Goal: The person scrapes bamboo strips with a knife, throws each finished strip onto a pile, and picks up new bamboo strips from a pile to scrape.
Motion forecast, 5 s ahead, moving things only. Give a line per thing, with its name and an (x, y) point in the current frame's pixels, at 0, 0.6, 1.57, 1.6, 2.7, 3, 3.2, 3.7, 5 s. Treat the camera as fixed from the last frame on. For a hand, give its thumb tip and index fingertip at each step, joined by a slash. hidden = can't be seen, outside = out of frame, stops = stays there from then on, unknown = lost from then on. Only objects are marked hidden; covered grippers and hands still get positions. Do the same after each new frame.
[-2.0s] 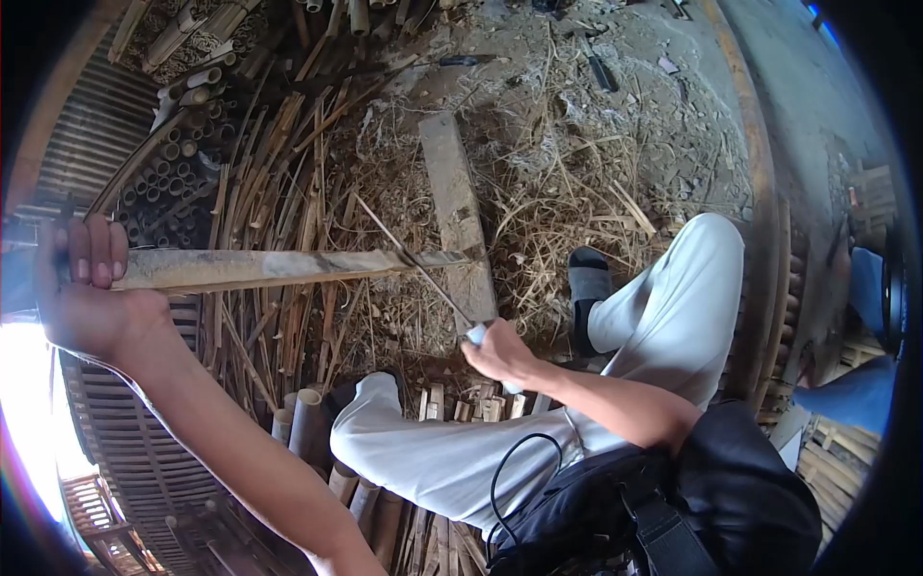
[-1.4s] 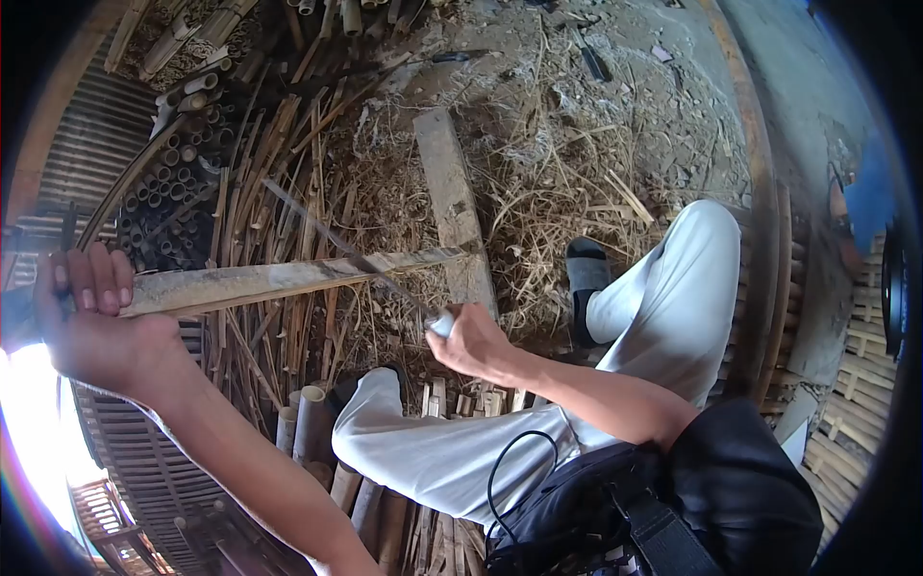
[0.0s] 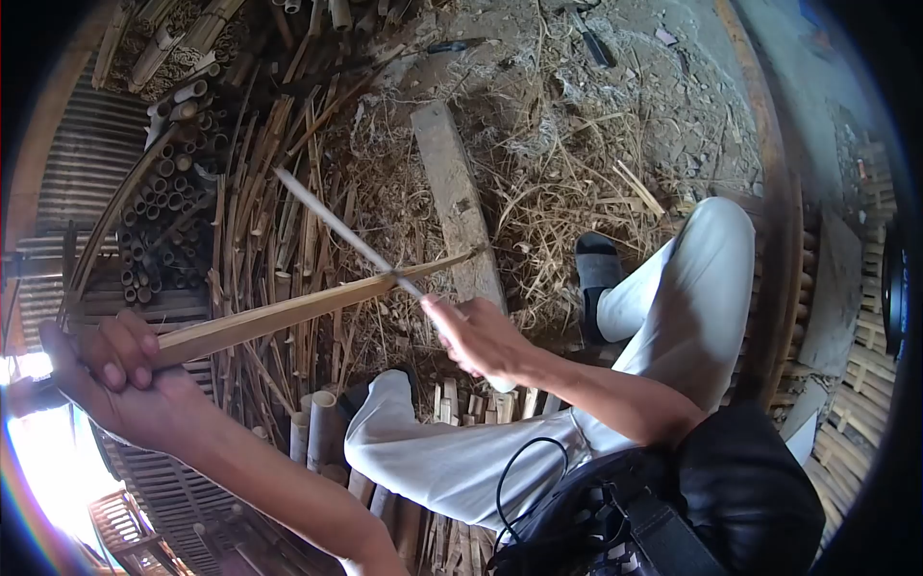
long knife with white handle: (392, 274) (307, 375) (327, 345) (326, 342) (307, 360) (360, 315) (369, 320) (392, 311) (382, 314)
long flat bamboo strip: (238, 328) (262, 384) (263, 393) (262, 390) (269, 404) (279, 399) (281, 410) (282, 414) (284, 391)
left hand: (54, 344)/(88, 362) (98, 442)/(156, 482) (114, 463)/(168, 489) (110, 461)/(164, 489) (123, 476)/(171, 499) (142, 490)/(176, 509) (141, 516)/(168, 518) (148, 520)/(178, 527) (138, 474)/(156, 486)
right hand: (430, 300)/(460, 351) (364, 396)/(427, 409) (377, 380)/(446, 409) (376, 378)/(444, 407) (394, 384)/(443, 404) (423, 335)/(465, 392) (433, 340)/(475, 375) (436, 342)/(472, 379) (430, 355)/(473, 357)

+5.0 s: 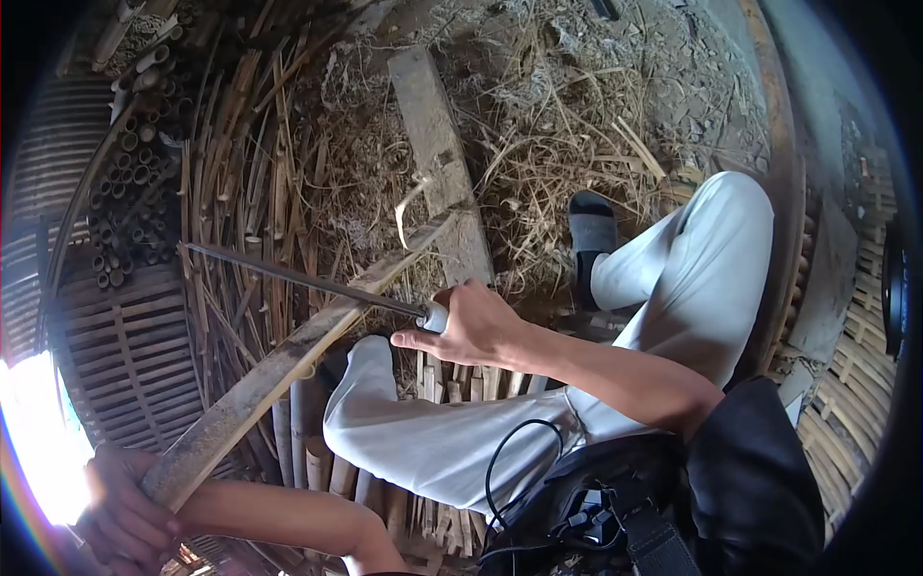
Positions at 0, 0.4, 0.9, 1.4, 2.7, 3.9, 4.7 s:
long knife with white handle: (353, 294) (387, 272) (400, 264) (475, 238) (500, 250) (508, 258) (512, 216)
long flat bamboo strip: (245, 403) (242, 405) (238, 396) (229, 400) (218, 418) (200, 454) (210, 461)
left hand: (114, 530)/(135, 534) (112, 522)/(126, 526) (106, 516)/(114, 519) (109, 513)/(112, 513) (118, 524)/(103, 520) (129, 528)/(105, 521) outside/(130, 568)
right hand: (412, 340)/(462, 340) (456, 303)/(462, 305) (468, 295)/(479, 299) (508, 275)/(519, 276) (531, 282)/(543, 277) (543, 291)/(549, 286) (519, 263)/(527, 274)

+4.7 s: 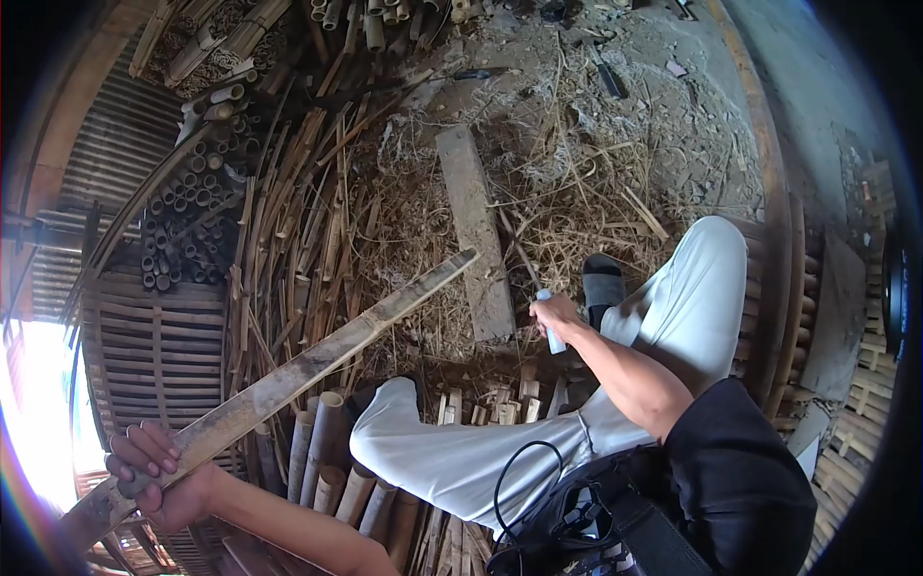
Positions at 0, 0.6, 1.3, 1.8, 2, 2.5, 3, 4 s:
long knife with white handle: (529, 269) (497, 251) (447, 277) (448, 276) (381, 287) (385, 280) (357, 283) (385, 279)
long flat bamboo strip: (260, 400) (248, 330) (277, 346) (268, 316) (282, 323) (288, 334) (286, 330) (286, 338)
left hand: (149, 478)/(131, 469) (146, 370)/(120, 332) (129, 401)/(160, 404) (107, 344)/(135, 359) (113, 362)/(148, 390) (130, 367)/(161, 392) (121, 367)/(147, 391) (128, 371)/(153, 400)
right hand: (534, 309)/(540, 318) (508, 288)/(515, 299) (484, 325)/(489, 329) (481, 323)/(489, 324) (438, 339)/(443, 342) (434, 331)/(436, 333) (408, 332)/(415, 331) (432, 317)/(435, 318)

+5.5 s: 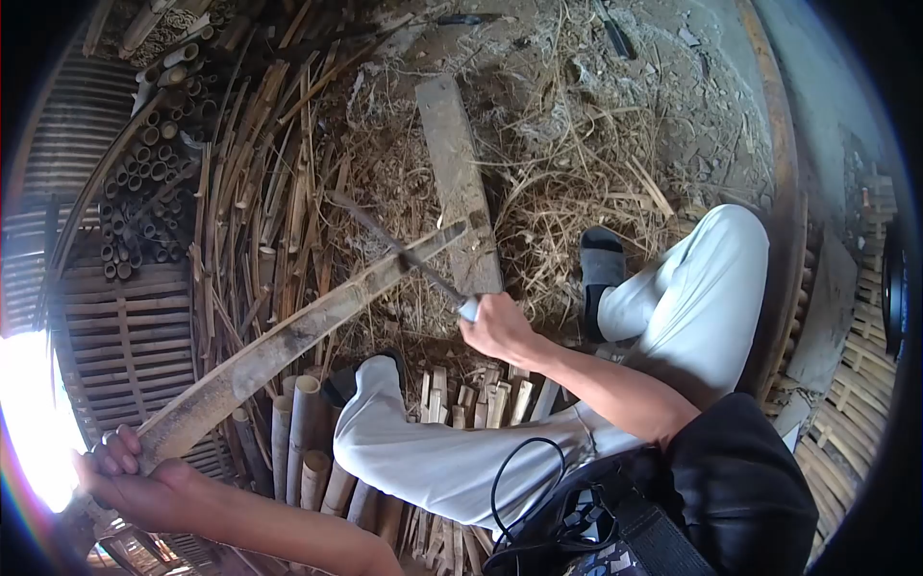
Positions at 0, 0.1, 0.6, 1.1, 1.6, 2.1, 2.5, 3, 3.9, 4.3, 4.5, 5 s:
long knife with white handle: (425, 271) (398, 283) (417, 272) (444, 266) (505, 275) (406, 192) (97, 209) hidden (463, 282) (544, 257) (513, 232) (552, 202)
long flat bamboo strip: (242, 374) (241, 376) (242, 376) (235, 382) (211, 412) (172, 459) (67, 430) outside (292, 433) (279, 424) (283, 409) (273, 379)
left hand: (82, 448)/(109, 473) (81, 445)/(109, 471) (81, 450)/(111, 475) (80, 447)/(110, 466) (76, 458)/(100, 463) (111, 510)/(143, 503) unknown
right hand: (466, 317)/(478, 323) (455, 322)/(469, 326) (467, 319)/(474, 318) (485, 310)/(494, 313) (515, 307)/(524, 318) (436, 303)/(473, 296) (261, 396)/(303, 338) outside (446, 352)/(448, 349) (515, 294)/(523, 299) (509, 289)/(515, 294) (535, 225)/(536, 245)

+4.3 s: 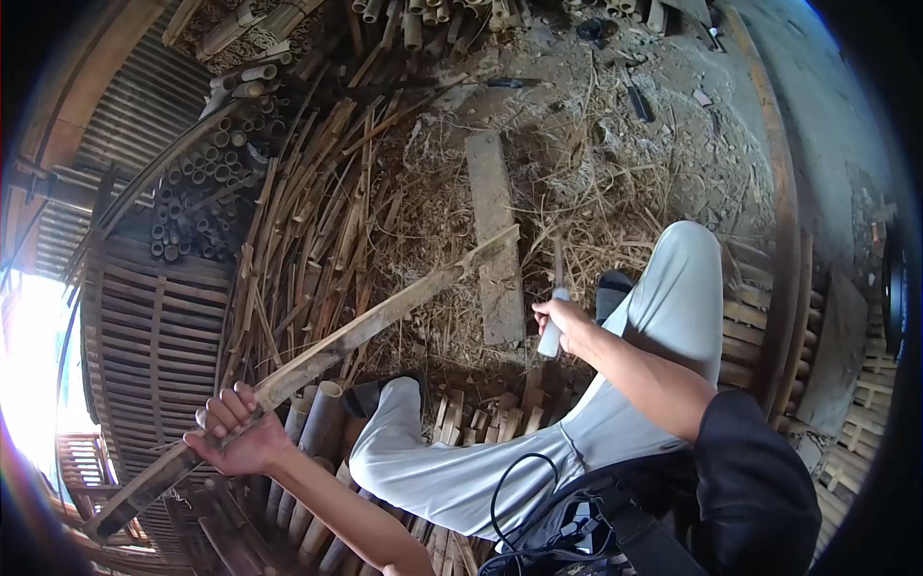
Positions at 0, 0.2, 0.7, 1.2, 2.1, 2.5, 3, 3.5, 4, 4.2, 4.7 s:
long knife with white handle: (558, 278) (533, 254) (565, 229) (399, 296) (439, 272) (503, 268) (452, 276) (469, 275) (483, 275) (431, 278) (426, 283)
long flat bamboo strip: (325, 353) (335, 336) (335, 308) (338, 326) (356, 327) (354, 330) (346, 315) (350, 319) (345, 295) (341, 278) (347, 279)
left hand: (183, 433)/(224, 439) (201, 387)/(242, 400) (174, 360)/(219, 374) (193, 394)/(239, 396) (219, 424)/(253, 408) (205, 405)/(247, 401) (185, 357)/(222, 368) (195, 356)/(233, 376) (194, 312)/(219, 339) (187, 274)/(211, 304) (192, 277)/(214, 309)
right hand: (532, 308)/(538, 312) (527, 300)/(532, 305) (550, 246)/(550, 264) (462, 321)/(465, 336) (473, 299)/(486, 328) (529, 306)/(525, 307) (491, 315)/(493, 317) (501, 312)/(502, 312) (520, 310)/(526, 313) (489, 312)/(494, 309) (491, 317)/(491, 317)

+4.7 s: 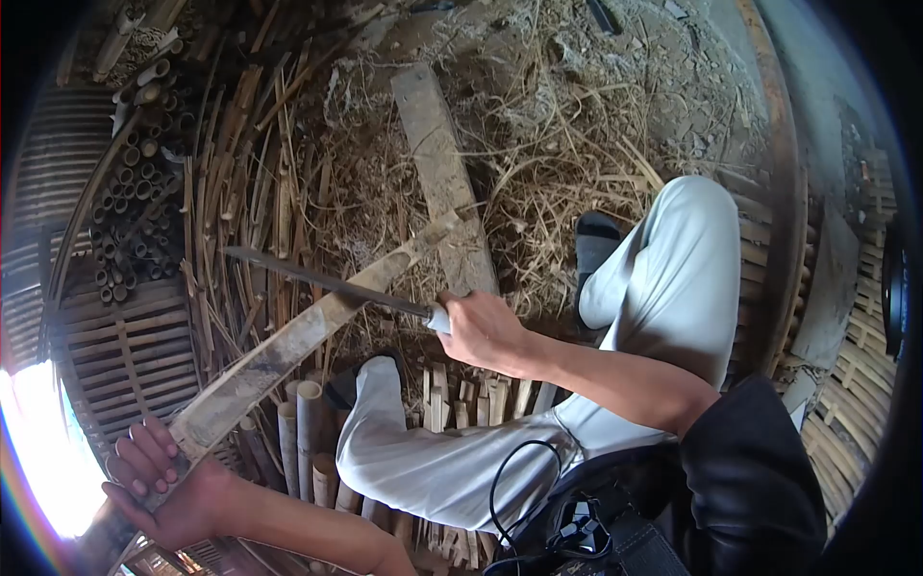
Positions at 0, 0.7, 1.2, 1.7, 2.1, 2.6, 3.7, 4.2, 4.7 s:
long knife with white handle: (368, 295) (475, 248) (480, 254) (495, 258) (373, 304) (416, 278) (355, 318) (398, 276) (363, 322)
long flat bamboo strip: (257, 373) (255, 387) (245, 389) (242, 414) (232, 413) (249, 400) (286, 407) (273, 412) (281, 404)
left hand: (107, 478)/(144, 497) (115, 475)/(152, 495) (119, 470)/(147, 484) (127, 476)/(157, 487) (124, 473)/(125, 451) (119, 477)/(151, 496) (182, 509)/(198, 516) (162, 506)/(182, 517) (181, 517)/(193, 516)
right hand: (457, 323)/(457, 319) (509, 284)/(515, 296) (523, 293)/(524, 284) (547, 278)/(559, 288) (440, 357)/(443, 329) (467, 323)/(478, 330) (426, 337)/(440, 350) (453, 303)/(465, 310) (432, 350)/(448, 348)

